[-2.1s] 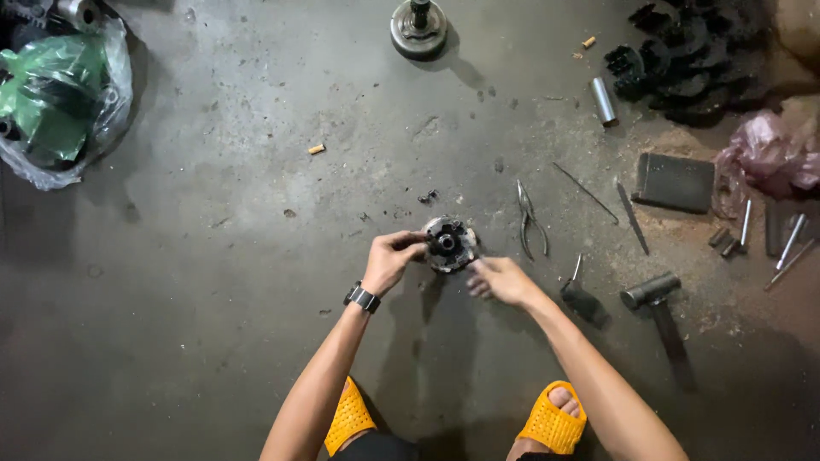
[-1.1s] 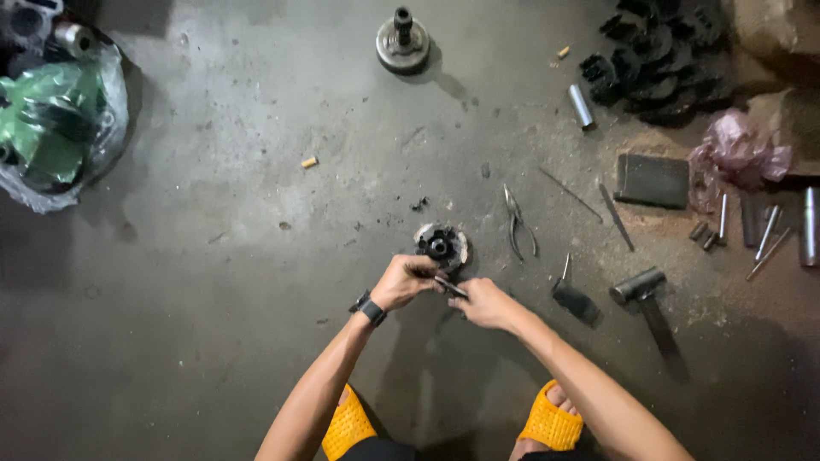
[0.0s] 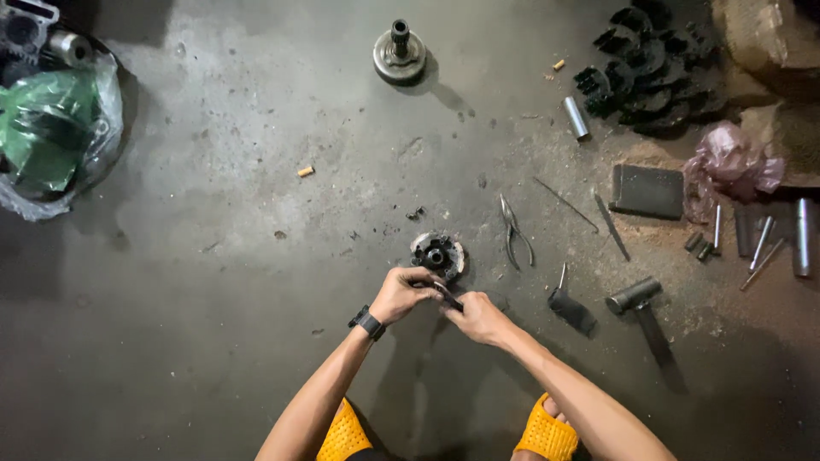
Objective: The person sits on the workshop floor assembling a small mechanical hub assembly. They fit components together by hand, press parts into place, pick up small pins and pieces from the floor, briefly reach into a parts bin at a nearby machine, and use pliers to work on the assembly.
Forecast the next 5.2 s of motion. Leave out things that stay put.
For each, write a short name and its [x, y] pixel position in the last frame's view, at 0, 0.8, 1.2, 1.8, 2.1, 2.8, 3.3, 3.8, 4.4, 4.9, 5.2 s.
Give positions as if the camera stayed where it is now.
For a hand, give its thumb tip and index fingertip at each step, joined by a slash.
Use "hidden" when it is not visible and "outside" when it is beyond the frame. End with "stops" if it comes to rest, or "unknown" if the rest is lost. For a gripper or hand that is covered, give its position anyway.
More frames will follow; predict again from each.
round metal clutch hub assembly: [437, 257] [435, 248] [437, 247] [440, 253] [439, 252] [439, 252] [439, 252] [439, 252] [437, 249] [440, 235] [438, 235]
dark-handled pliers: [447, 296] [488, 249] [467, 265] [507, 257] [476, 268] [432, 291] [441, 285] [441, 290] [469, 240] [479, 266] [471, 267]
small dark spring clip: [411, 216] [411, 216] [411, 216] [411, 216] [412, 226] [413, 251] [425, 272] [430, 278] [418, 279] hidden hidden
left hand: [438, 294]/[440, 287] [433, 272]/[429, 265] [436, 272]/[435, 265] [419, 250]/[421, 238] [406, 227]/[410, 213] [407, 258]/[409, 248] [427, 279]/[430, 271] [429, 287]/[432, 278] [413, 282]/[413, 279] [438, 257]/[433, 251] [442, 261]/[438, 255]
right hand: [444, 310]/[454, 308] [480, 257]/[472, 262] [464, 272]/[462, 285] [485, 259]/[481, 262] [466, 275]/[462, 280] [431, 291]/[437, 305] [435, 297]/[439, 297] [431, 306]/[443, 317] [469, 248]/[464, 251] [474, 274]/[467, 283] [471, 276]/[463, 286]

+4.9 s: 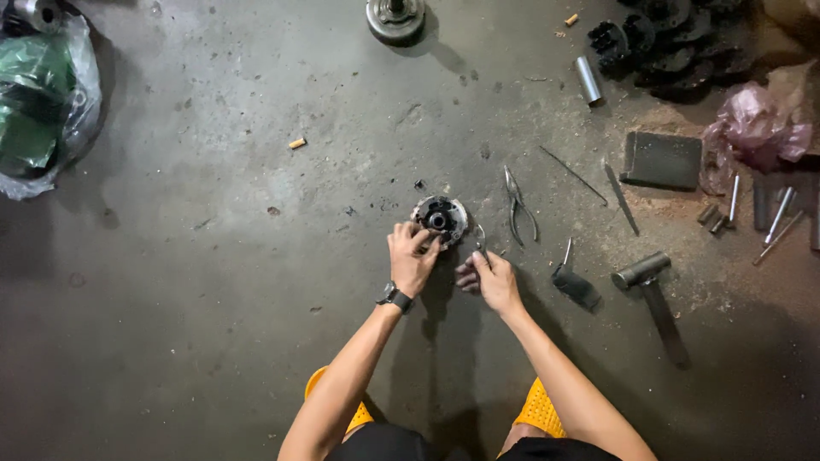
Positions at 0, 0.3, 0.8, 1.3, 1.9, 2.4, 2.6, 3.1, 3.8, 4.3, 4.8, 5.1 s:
dark-handled pliers: [480, 246] [473, 247] [464, 241] [508, 232] [439, 261] [440, 275] [439, 272] [441, 275] [464, 212] [472, 243] [465, 244] [463, 236]
small dark spring clip: [419, 184] [419, 184] [419, 184] [419, 184] [406, 217] [426, 264] [426, 264] [430, 265] [412, 259] hidden hidden hidden
left hand: [437, 240]/[433, 233] [441, 243]/[437, 237] [444, 244]/[440, 236] [420, 201]/[413, 187] [401, 219]/[401, 206] [425, 267]/[425, 257] [427, 270]/[429, 262] [432, 272]/[436, 259] [405, 260]/[406, 258] [429, 228]/[424, 223] [439, 239]/[435, 231] [442, 242]/[439, 231]
right hand: [476, 255]/[468, 264] [472, 257]/[465, 267] [462, 251]/[467, 256] [485, 241]/[480, 244] [440, 266]/[444, 281] [440, 281]/[447, 291] [442, 283]/[450, 284] [438, 288]/[445, 284] [467, 223]/[470, 218] [469, 253]/[459, 262] [464, 254]/[456, 265] [464, 246]/[461, 252]

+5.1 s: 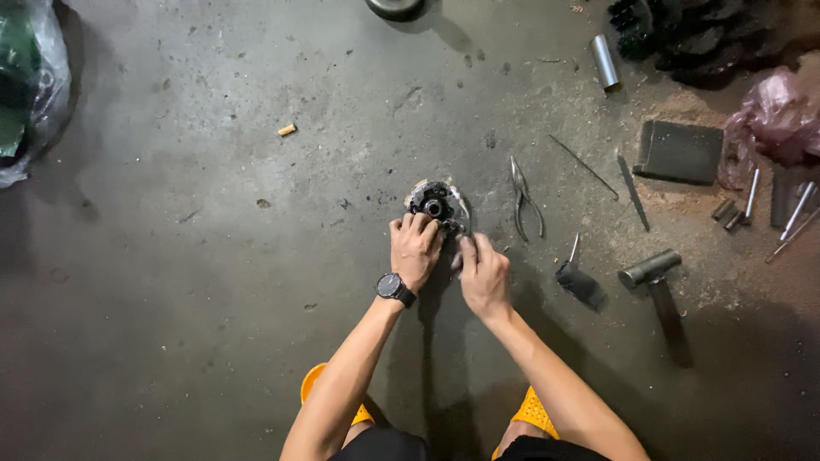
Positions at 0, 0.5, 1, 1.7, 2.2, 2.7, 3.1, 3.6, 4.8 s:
round metal clutch hub assembly: [436, 207] [444, 213] [437, 205] [453, 242] [449, 241] [450, 233] [449, 233] [443, 257] [455, 243]
dark-handled pliers: [464, 230] [512, 199] [534, 188] stops
thin metal rod tool: [584, 166] [584, 166] [571, 153] [473, 224] [459, 227] [447, 240] [444, 243] hidden [471, 232]
left hand: [441, 233]/[439, 222] [438, 238]/[437, 228] [432, 240]/[406, 178] [437, 255]/[410, 216] [440, 241]/[425, 213] [435, 237]/[428, 215] [433, 235]/[426, 221] [432, 229]/[428, 222] [456, 264]/[428, 238]
right hand: [464, 240]/[462, 245] [507, 213]/[512, 219] [569, 169]/[585, 164] [487, 227]/[492, 221] [468, 226]/[468, 216] [468, 252]/[467, 251] [465, 254]/[462, 251] [443, 241]/[445, 239] [491, 231]/[494, 225]

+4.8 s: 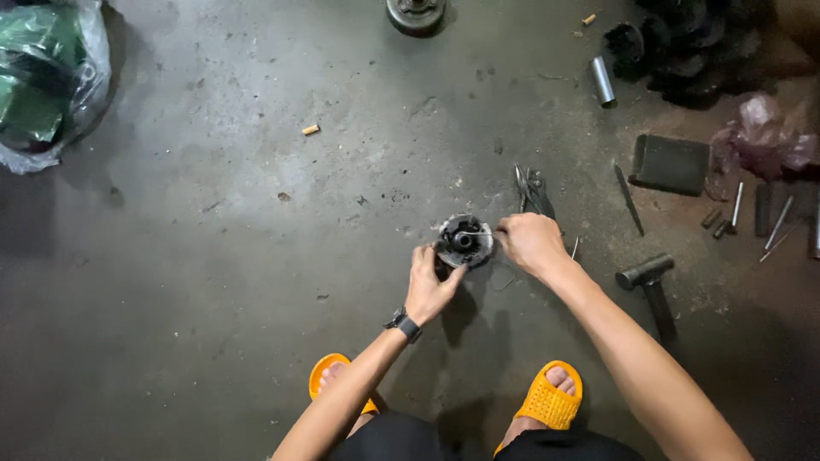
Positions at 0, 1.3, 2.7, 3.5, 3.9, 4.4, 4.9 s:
round metal clutch hub assembly: [465, 242] [465, 242] [466, 246] [456, 247] [467, 246] [456, 239] [459, 267]
thin metal rod tool: [479, 233] [465, 239] hidden hidden [460, 251] hidden hidden
left hand: [462, 267]/[436, 241] [447, 246]/[440, 228] [450, 246]/[443, 233] [446, 245]/[440, 232] [448, 247]/[440, 232] [444, 245]/[440, 234] [437, 233]/[435, 233]
right hand: [497, 236]/[499, 231] [481, 240]/[482, 236] [474, 255]/[475, 251] [469, 241]/[471, 239] [473, 262]/[475, 261] [460, 255]/[463, 253] [446, 242]/[447, 241]

